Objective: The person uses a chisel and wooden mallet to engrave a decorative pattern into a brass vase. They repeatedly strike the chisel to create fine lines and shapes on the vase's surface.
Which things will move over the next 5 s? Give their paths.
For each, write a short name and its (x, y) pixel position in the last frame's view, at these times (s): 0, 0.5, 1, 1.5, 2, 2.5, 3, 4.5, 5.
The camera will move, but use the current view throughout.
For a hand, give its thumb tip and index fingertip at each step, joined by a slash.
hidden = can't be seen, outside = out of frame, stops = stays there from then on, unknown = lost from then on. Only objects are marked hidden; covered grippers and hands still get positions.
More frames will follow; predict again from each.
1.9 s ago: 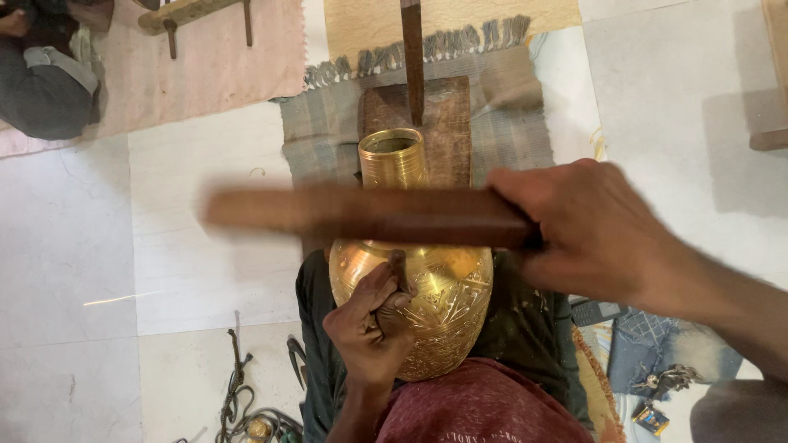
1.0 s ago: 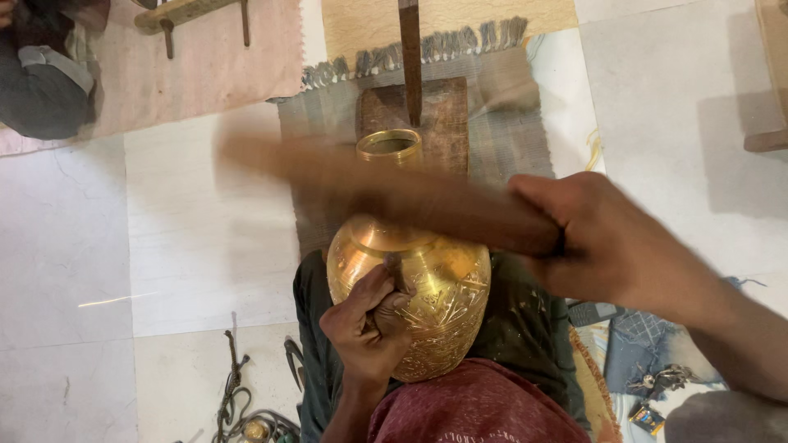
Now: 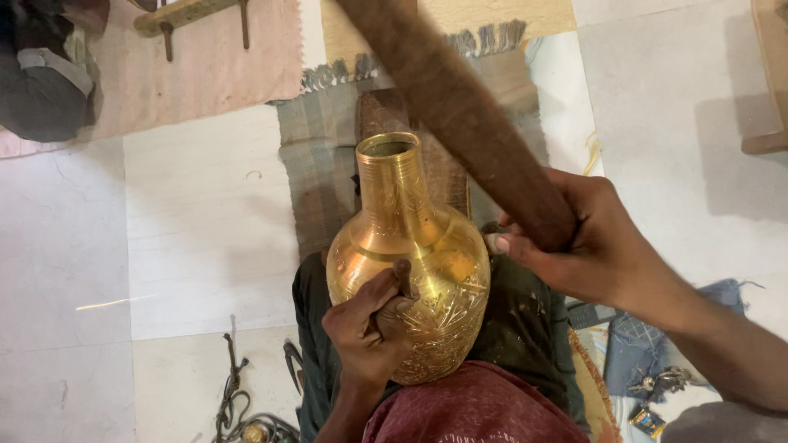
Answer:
wooden mallet stick: (458, 111) (392, 187) (419, 199) (401, 252) (446, 244) (502, 264) (581, 201) (587, 280) (579, 311)
small metal chisel: (404, 277) (418, 281) (413, 279) (415, 293) (390, 269) (425, 277) (438, 272) (459, 285) (491, 303)
engraved brass vase: (406, 258) (406, 261) (406, 260) (406, 272) (405, 263) (407, 257) (411, 256) (423, 250) (428, 242)
left hand: (389, 299)/(397, 269) (392, 304)/(410, 276) (392, 299)/(405, 270) (394, 309)/(413, 279) (392, 292)/(401, 271) (388, 289)/(420, 267) (389, 287)/(428, 264) (429, 288)/(449, 269) (444, 284)/(498, 292)
right hand: (508, 252)/(505, 231) (526, 269)/(509, 248) (530, 272)/(520, 251) (530, 282)/(513, 248) (520, 301)/(515, 278) (512, 335)/(524, 308) (583, 308)/(595, 293) (545, 366)/(559, 343) (544, 383)/(563, 368)

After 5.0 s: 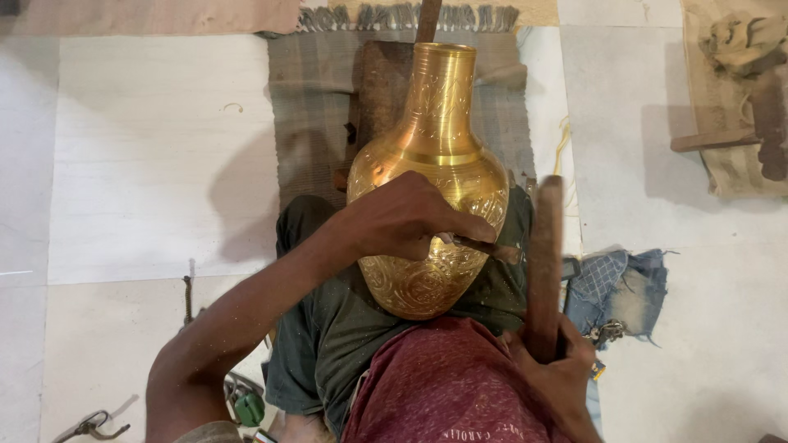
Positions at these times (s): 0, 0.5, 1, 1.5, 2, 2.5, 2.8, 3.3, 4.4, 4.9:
wooden mallet stick: (545, 271) (581, 259) (629, 271) (686, 280) (625, 285) (538, 257) (674, 266) (639, 255) (537, 245) (568, 232)
small metal chisel: (485, 247) (484, 243) (490, 247) (489, 240) (487, 237) (476, 238) (488, 235) (487, 237) (474, 233) (479, 229)
left hand: (437, 233)/(497, 233) (430, 238)/(491, 235) (432, 230)/(497, 228) (435, 234)/(493, 227) (429, 238)/(484, 222) (432, 226)/(490, 223) (431, 230)/(484, 221) (434, 233)/(484, 218) (425, 225)/(482, 216) (428, 225)/(474, 211)
right hand: (511, 337)/(528, 323) (541, 316)/(556, 312) (534, 321)/(550, 310) (543, 302)/(564, 290) (541, 310)/(561, 293) (543, 306)/(561, 305) (549, 297)/(564, 288) (547, 302)/(562, 293) (552, 295)/(568, 288) (556, 291)/(573, 278)

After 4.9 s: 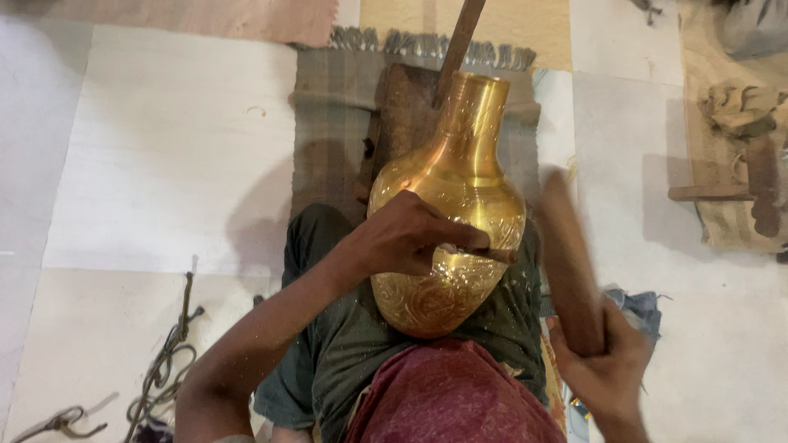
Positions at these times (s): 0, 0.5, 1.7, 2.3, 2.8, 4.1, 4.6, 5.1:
wooden mallet stick: (571, 266) (585, 270) (522, 233) (383, 155) (453, 186) (502, 181) (472, 112) (445, 198)
small metal chisel: (488, 253) (483, 255) (403, 218) (414, 219) (403, 209) (429, 204) (429, 203) (427, 223)
engraved brass vase: (447, 207) (447, 209) (441, 212) (439, 217) (437, 218) (437, 213) (435, 213) (435, 220)
left hand: (436, 245)/(486, 236) (430, 247)/(477, 239) (411, 234)/(406, 210) (411, 234)/(419, 212) (412, 224)/(415, 204) (416, 212)/(429, 199) (411, 219)/(423, 193) (411, 226)/(426, 205)
right hand: (555, 323)/(573, 311) (549, 322)/(560, 311) (502, 317)/(524, 289) (556, 231)/(525, 197) (535, 279)/(519, 235) (540, 268)/(550, 236) (558, 253)/(559, 219) (552, 254)/(540, 209)

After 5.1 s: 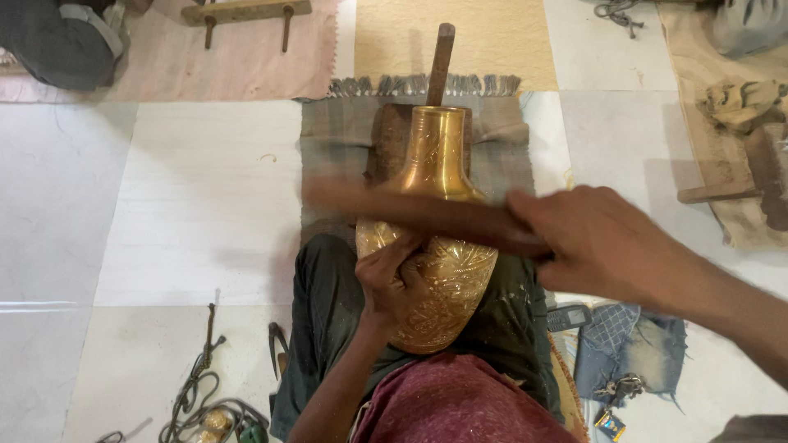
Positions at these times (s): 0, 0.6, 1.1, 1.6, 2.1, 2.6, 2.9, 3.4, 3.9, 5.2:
wooden mallet stick: (431, 218) (540, 301) (524, 303) (596, 323) (524, 281) (595, 292) (550, 270) (576, 273) (526, 265) (520, 242)
small metal chisel: (421, 244) (473, 245) (477, 269) (478, 268) (470, 262) (481, 262) (476, 261) (482, 259) (472, 257) (469, 252)
left hand: (407, 247)/(418, 227) (435, 253)/(475, 228) (438, 254)/(490, 262) (438, 255)/(487, 261) (438, 263)/(483, 254) (437, 258)/(491, 256) (438, 264)/(489, 256) (446, 257)/(494, 257) (436, 265)/(482, 245) (442, 265)/(476, 239)
right hand: (538, 263)/(521, 220) (505, 360)/(518, 349) (500, 363)/(515, 353) (522, 356)/(536, 352) (525, 346)/(540, 339) (527, 348)/(542, 335) (527, 334)/(544, 324) (530, 335)/(543, 331) (532, 333)/(546, 321) (541, 308)/(547, 292)

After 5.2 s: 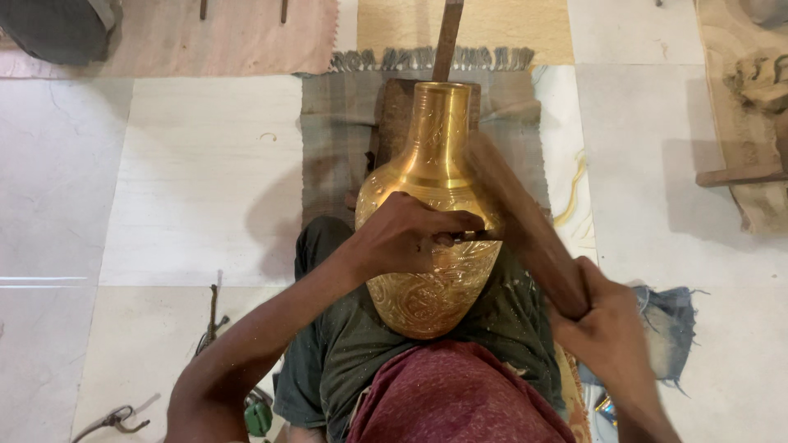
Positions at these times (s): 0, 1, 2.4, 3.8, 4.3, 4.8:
wooden mallet stick: (527, 226) (504, 224) (493, 214) (535, 210) (530, 252) (495, 231)
small metal chisel: (473, 236) (460, 234) (447, 226) (395, 191) (439, 220) (440, 231)
left hand: (445, 250)/(481, 223) (433, 243)/(468, 217) (409, 233)/(444, 212) (411, 218)/(406, 183) (419, 227)/(442, 203) (421, 239)/(442, 214)
right hand: (546, 295)/(553, 278) (543, 296)/(553, 275) (537, 294)/(543, 264) (493, 291)/(507, 277) (508, 334)/(531, 306) (569, 312)/(566, 277)

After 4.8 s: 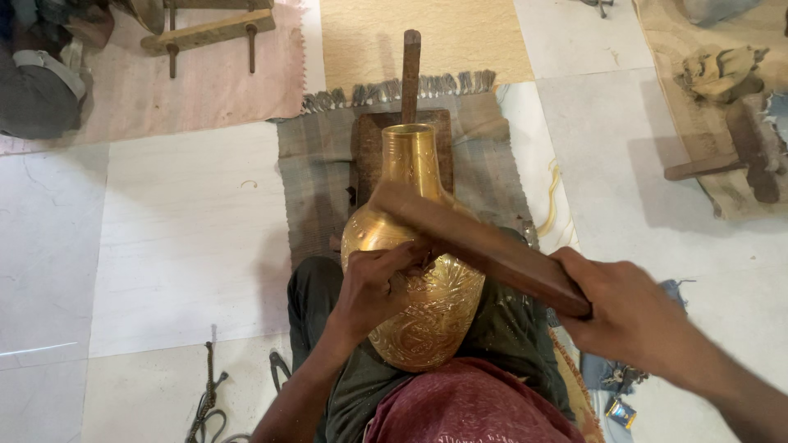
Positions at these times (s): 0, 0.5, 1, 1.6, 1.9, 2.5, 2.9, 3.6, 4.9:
wooden mallet stick: (483, 250) (451, 241) (446, 225) (448, 161) (437, 224) (433, 225) (407, 174) (400, 217) (384, 181)
left hand: (411, 268)/(428, 241) (398, 266)/(426, 242) (402, 266)/(421, 240) (409, 265)/(419, 240) (406, 267)/(417, 243) (411, 265)/(418, 246) (404, 261)/(415, 246) (408, 270)/(411, 250) (410, 269)/(409, 244)
right hand: (565, 322)/(557, 287) (560, 312)/(536, 256) (556, 290)/(534, 256) (528, 258)/(535, 233) (554, 277)/(532, 237) (558, 261)/(540, 230) (526, 265)/(507, 232) (517, 254)/(497, 233) (506, 244)/(485, 211)

